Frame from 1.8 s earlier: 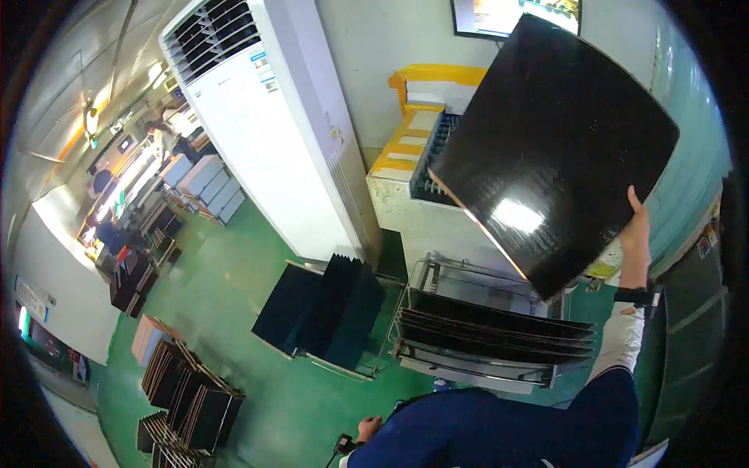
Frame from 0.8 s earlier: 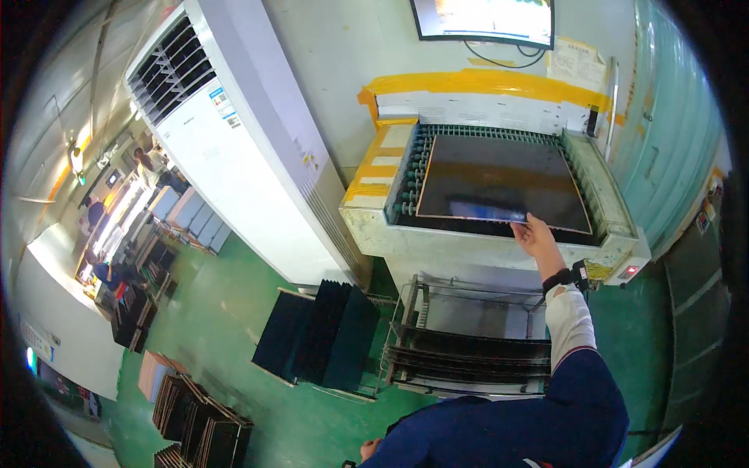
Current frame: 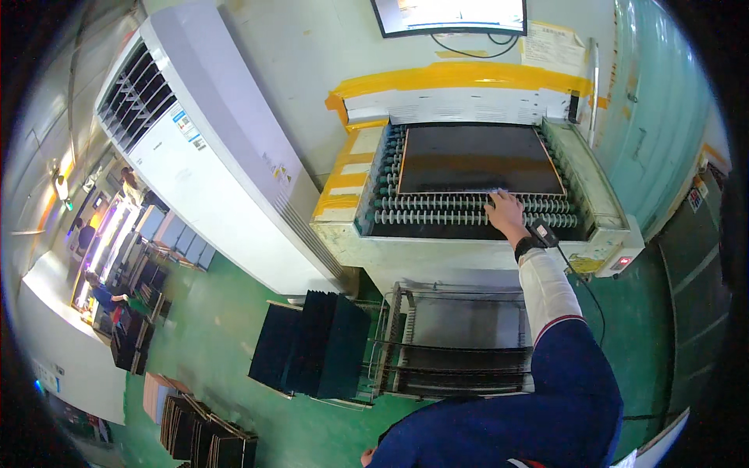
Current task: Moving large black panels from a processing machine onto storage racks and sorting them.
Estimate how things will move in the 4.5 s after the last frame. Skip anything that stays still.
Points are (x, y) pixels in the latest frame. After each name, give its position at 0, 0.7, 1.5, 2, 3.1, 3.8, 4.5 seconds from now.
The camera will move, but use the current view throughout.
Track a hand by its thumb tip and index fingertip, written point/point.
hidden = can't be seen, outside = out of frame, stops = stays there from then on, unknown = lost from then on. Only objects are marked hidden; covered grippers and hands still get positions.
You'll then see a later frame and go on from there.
large black panel: hidden hidden (452, 349) (445, 341) (453, 326) stops
left hand: (378, 441)/(377, 446) (377, 441)/(376, 446) (376, 452)/(377, 456) (375, 458)/(377, 461) (383, 458)/(386, 462) stops
right hand: (489, 207)/(494, 194) (491, 218)/(495, 212) (470, 355)/(471, 342) (472, 332)/(475, 327) (483, 325)/(488, 313) stops

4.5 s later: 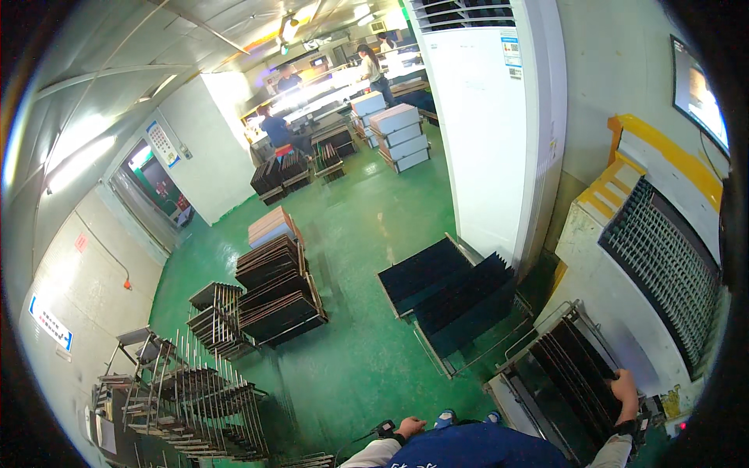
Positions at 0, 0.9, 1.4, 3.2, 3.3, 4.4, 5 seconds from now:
large black panel: (592, 365) (593, 366) (629, 348) (691, 264) (690, 263) (685, 242) (685, 242)
right hand: (608, 382)/(616, 376) (609, 387)/(614, 381) (673, 375)/(683, 360) (667, 299)/(668, 298) (665, 299)/(667, 296) (655, 311)/(662, 301) (598, 393)/(602, 384)

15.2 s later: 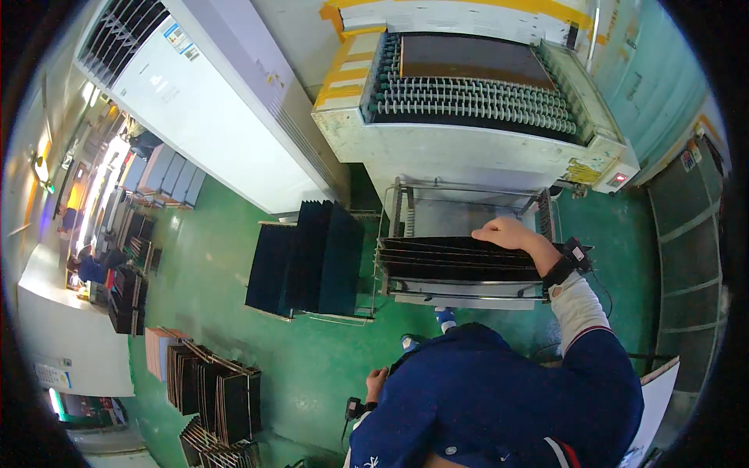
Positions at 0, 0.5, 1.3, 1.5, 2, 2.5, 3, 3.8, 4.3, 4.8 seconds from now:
large black panel: (466, 243) (473, 242) (459, 242) (461, 242) (460, 244) (456, 248) (480, 214) (486, 86) (482, 98) (481, 83)
right hand: (477, 236)/(484, 237) (481, 240)/(490, 233) (488, 238)/(492, 229) (490, 240)/(491, 231) (489, 242)/(491, 233) (490, 248)/(493, 240) (536, 198)/(541, 182) (544, 121)/(543, 118) (506, 139)/(498, 149) (501, 125)/(492, 127)

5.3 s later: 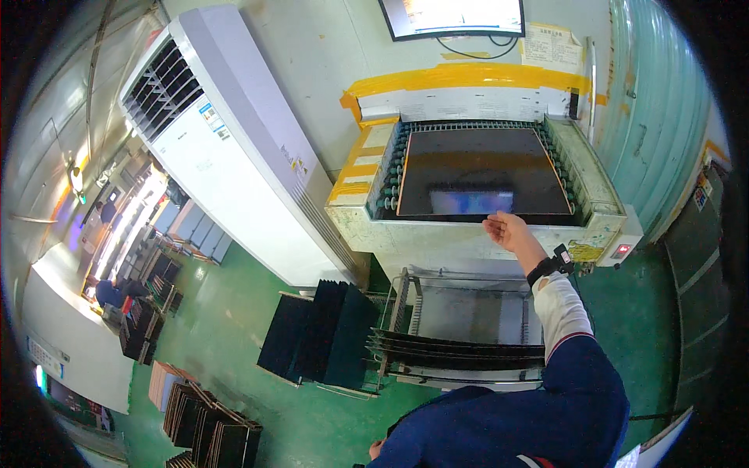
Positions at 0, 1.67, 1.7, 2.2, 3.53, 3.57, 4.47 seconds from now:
large black panel: (482, 171) (404, 177) stops
right hand: (499, 213)/(491, 218) (464, 327)/(474, 325) (463, 328)/(473, 326) (466, 332)/(476, 320) stops

